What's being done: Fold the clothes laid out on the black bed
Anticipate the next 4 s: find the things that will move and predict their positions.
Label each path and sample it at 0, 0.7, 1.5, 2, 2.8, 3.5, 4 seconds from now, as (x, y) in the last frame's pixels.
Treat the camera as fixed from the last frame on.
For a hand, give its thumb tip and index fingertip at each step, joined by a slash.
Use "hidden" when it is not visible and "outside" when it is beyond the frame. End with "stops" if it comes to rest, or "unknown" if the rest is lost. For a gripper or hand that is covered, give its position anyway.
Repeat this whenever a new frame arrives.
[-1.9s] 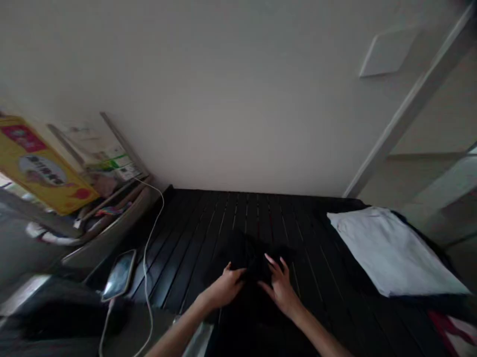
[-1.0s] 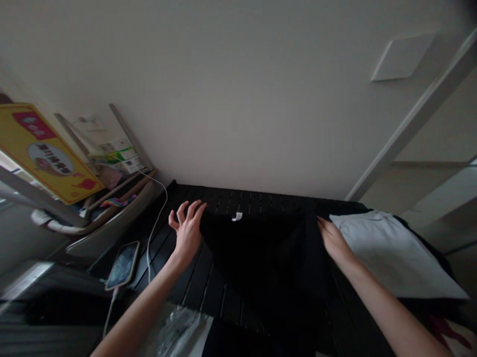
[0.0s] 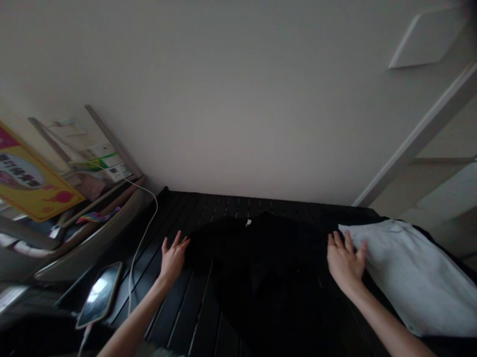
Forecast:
black T-shirt: (262, 278) (254, 273) (257, 257) (257, 253) (257, 252) (256, 280) (256, 310)
left hand: (181, 251)/(193, 239) (235, 249)/(229, 228) (234, 226)/(232, 210) (233, 216)/(229, 204) (239, 266)/(243, 264) (236, 336)/(241, 299) outside
right hand: (328, 250)/(323, 231) (274, 246)/(274, 230) (275, 230)/(275, 215) (277, 226)/(279, 212) (270, 268)/(255, 261) (323, 336)/(309, 305) outside

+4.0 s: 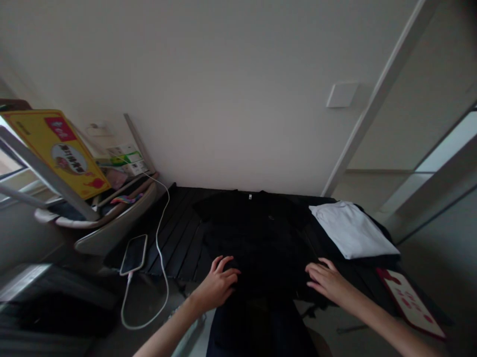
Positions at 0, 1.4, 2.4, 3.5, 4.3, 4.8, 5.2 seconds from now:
black T-shirt: (255, 246) (257, 251) (255, 245) (271, 246) (274, 254) (274, 251) (267, 247)
left hand: (233, 291)/(238, 287) (196, 256)/(200, 252) (220, 201)/(217, 195) (241, 244)/(240, 237) (263, 312)/(264, 294) (256, 277)/(261, 271) (253, 249)/(250, 235)
right hand: (309, 281)/(308, 281) (316, 262)/(313, 256) (288, 258)/(290, 243) (289, 257)/(291, 242) (291, 258)/(292, 245) (292, 258)/(292, 245) (276, 236)/(274, 229)

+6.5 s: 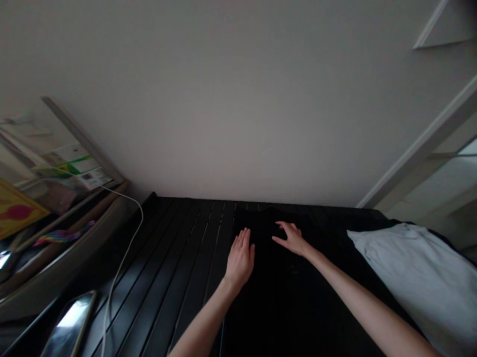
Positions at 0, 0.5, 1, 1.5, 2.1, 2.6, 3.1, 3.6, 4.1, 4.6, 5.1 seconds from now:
black T-shirt: (283, 283) (276, 273) (270, 271) (275, 287) (282, 311) (289, 324) (290, 321) (293, 338) (291, 335) (291, 335) (288, 326)
left hand: (251, 248)/(251, 233) (252, 223)/(246, 211) (243, 210)/(238, 202) (249, 251)/(252, 242) (247, 264)/(248, 247) stops
right hand: (275, 236)/(275, 225) (278, 224)/(273, 211) (254, 247)/(250, 229) (260, 243)/(256, 229) outside outside outside outside outside outside outside

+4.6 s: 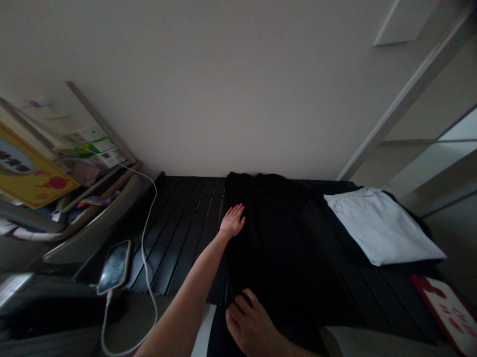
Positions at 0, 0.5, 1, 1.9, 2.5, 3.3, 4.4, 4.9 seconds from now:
black T-shirt: (274, 248) (273, 247) (268, 242) (252, 240) (248, 245) (247, 264) (253, 265) (256, 261)
left hand: (245, 218)/(245, 207) (245, 218)/(246, 206) (249, 230)/(251, 213) (247, 237)/(249, 219) (247, 236)/(248, 220) (233, 300)/(250, 287) (222, 300)/(224, 306) (240, 300)/(233, 307)
right hand: (227, 323)/(226, 318) (249, 295)/(244, 268) (288, 223)/(289, 215) (256, 189)/(255, 174) (256, 226)/(253, 214) (280, 311)/(263, 301) (308, 346)/(299, 337) (298, 289)/(305, 299)

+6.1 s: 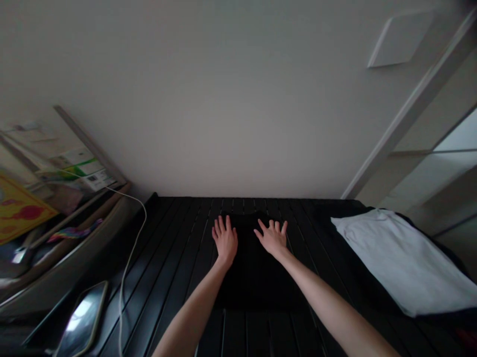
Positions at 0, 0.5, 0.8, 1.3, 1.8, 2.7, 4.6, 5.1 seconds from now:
black T-shirt: (253, 260) (248, 261) (255, 285) (270, 314) (370, 311) (416, 254) (391, 277) (330, 277)
stack of white and dark clothes: (401, 261) (401, 261) (401, 261) (401, 261) (401, 261) (401, 261) (355, 253) (323, 258)
small light gray garment: hidden hidden hidden hidden hidden hidden (317, 275) (228, 238)
left hand: (234, 230)/(230, 217) (223, 236)/(216, 228) (223, 266)/(221, 253) (244, 334)/(249, 321) (350, 320)/(362, 322) (271, 283)/(267, 262) (228, 297)/(223, 278) (233, 266)/(213, 253)
right hand: (257, 230)/(261, 220) (271, 232)/(276, 220) (277, 251)/(286, 244) (297, 292)/(297, 288) (401, 276)/(392, 274) (352, 268)/(367, 251) (371, 256)/(362, 242) unknown

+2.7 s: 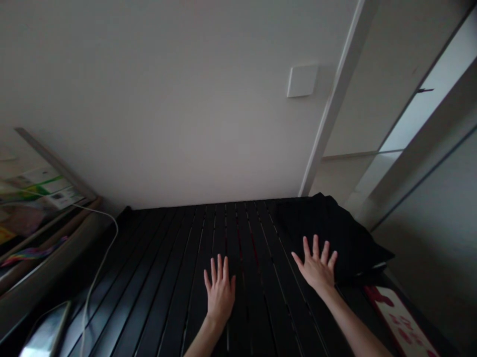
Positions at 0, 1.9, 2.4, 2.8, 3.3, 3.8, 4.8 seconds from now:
black T-shirt: (335, 236) (299, 252) (270, 261) (255, 266) (138, 261) (44, 277) (44, 277)
stack of white and dark clothes: (361, 270) (284, 240) (265, 247) (261, 255) (126, 229) (62, 285) (62, 285)
small light gray garment: hidden (263, 262) (194, 241) (186, 244) (35, 245) (92, 257) (152, 269)
left hand: (229, 276)/(227, 259) (191, 294)/(189, 279) (198, 266)/(180, 257) (187, 267)/(189, 258) (87, 247)/(99, 221) unknown
right hand: (296, 254)/(307, 239) (295, 240)/(294, 230) unknown

